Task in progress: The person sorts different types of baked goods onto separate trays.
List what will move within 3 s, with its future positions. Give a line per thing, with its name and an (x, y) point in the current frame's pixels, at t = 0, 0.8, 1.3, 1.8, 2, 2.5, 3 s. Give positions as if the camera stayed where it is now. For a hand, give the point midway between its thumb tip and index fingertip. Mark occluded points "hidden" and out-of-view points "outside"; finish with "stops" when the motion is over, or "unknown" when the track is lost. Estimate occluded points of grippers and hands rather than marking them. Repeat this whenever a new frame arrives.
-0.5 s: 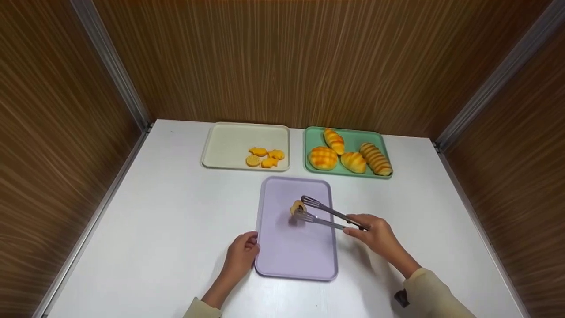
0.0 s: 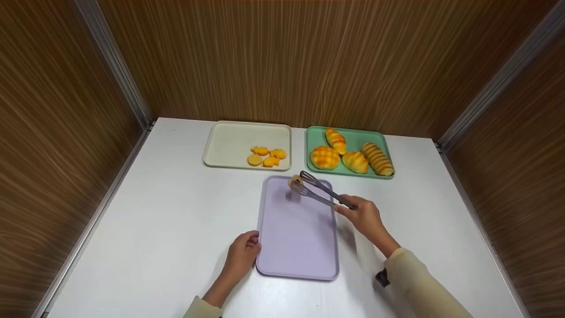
metal tongs: (325, 194) (312, 173) (307, 170) (307, 170) (311, 171) (352, 186) (370, 212)
round brown cookie with dark heart center: (296, 183) (288, 164) (283, 161) stops
right hand: (341, 201) (323, 176) (315, 176) (315, 173) (321, 174) (365, 197) (383, 219)

